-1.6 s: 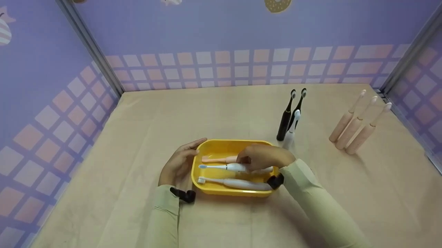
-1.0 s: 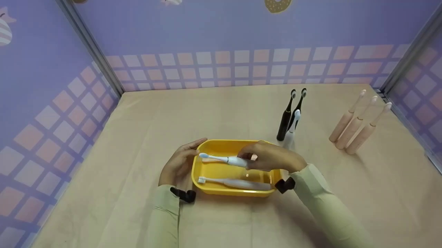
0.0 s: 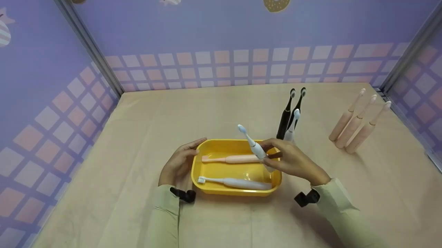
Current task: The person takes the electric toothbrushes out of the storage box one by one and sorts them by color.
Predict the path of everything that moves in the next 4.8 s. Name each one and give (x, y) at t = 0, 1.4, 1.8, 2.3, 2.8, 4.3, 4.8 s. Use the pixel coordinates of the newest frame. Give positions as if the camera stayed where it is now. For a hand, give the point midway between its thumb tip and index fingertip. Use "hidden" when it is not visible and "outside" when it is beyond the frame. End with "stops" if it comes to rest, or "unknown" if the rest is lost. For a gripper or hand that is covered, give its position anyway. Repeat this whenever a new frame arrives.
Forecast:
white electric toothbrush with metallic ring: (258, 150) (291, 140) (297, 140) (299, 140) (299, 140) stops
right hand: (256, 153) (287, 143) (292, 143) (295, 142) (296, 141) (296, 139) (301, 136)

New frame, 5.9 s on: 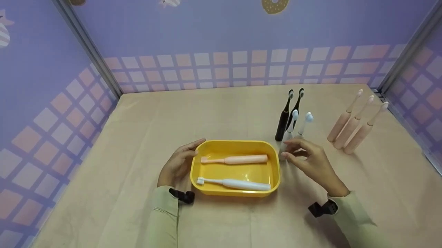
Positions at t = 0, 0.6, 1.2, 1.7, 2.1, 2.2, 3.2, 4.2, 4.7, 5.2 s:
white electric toothbrush: (233, 184) (233, 184) (233, 184) (233, 184) (233, 184) (233, 184) (234, 184) (234, 179) (236, 176) (238, 170)
right hand: (280, 147) (258, 159) (247, 170) (240, 174) (237, 179) (237, 179) (237, 183) (239, 179) (241, 176) (241, 172)

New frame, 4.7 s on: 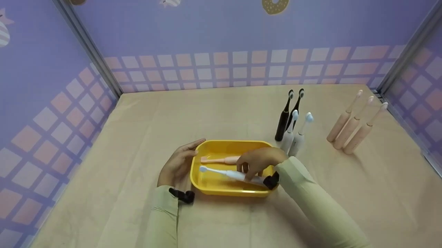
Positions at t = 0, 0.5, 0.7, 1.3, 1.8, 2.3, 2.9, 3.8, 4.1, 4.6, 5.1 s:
white electric toothbrush: (236, 176) (238, 170) (239, 169) (242, 163) (247, 158) (254, 153) (265, 146) (280, 141) (286, 139) (291, 139) (296, 141)
right hand: (242, 176) (241, 172) (242, 171) (244, 166) (248, 161) (254, 155) (263, 149) (277, 145) (281, 145) (287, 143) (291, 145)

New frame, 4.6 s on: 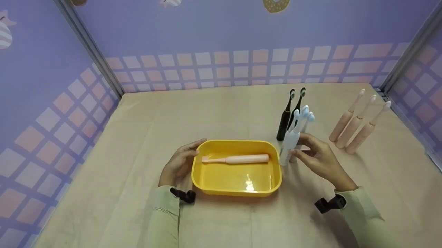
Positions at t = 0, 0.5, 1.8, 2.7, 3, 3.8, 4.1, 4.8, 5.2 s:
white electric toothbrush: (293, 138) (298, 140) (311, 144) (311, 142) stops
right hand: (288, 143) (293, 144) (306, 146) (306, 144) (306, 144) (306, 142) (306, 141) (317, 137) (319, 136)

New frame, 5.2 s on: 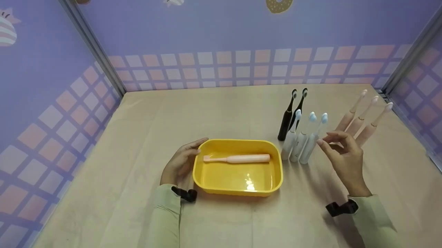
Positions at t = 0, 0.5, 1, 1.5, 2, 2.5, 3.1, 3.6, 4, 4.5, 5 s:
right hand: (320, 136) (303, 139) (284, 142) (267, 140) (251, 142) (242, 143) (236, 150) (240, 156) stops

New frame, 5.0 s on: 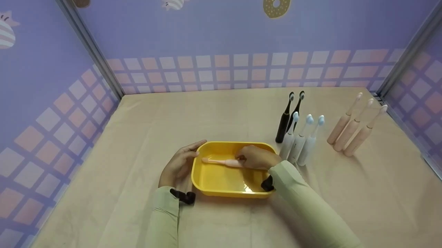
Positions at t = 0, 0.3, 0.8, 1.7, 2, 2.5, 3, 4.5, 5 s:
pink electric toothbrush: (235, 163) (235, 164) (235, 164) (234, 164) (234, 162) (233, 160) (238, 157) (266, 151) (279, 153)
right hand: (241, 159) (238, 162) (237, 162) (236, 163) (234, 161) (234, 160) (238, 157) (266, 154) (278, 154)

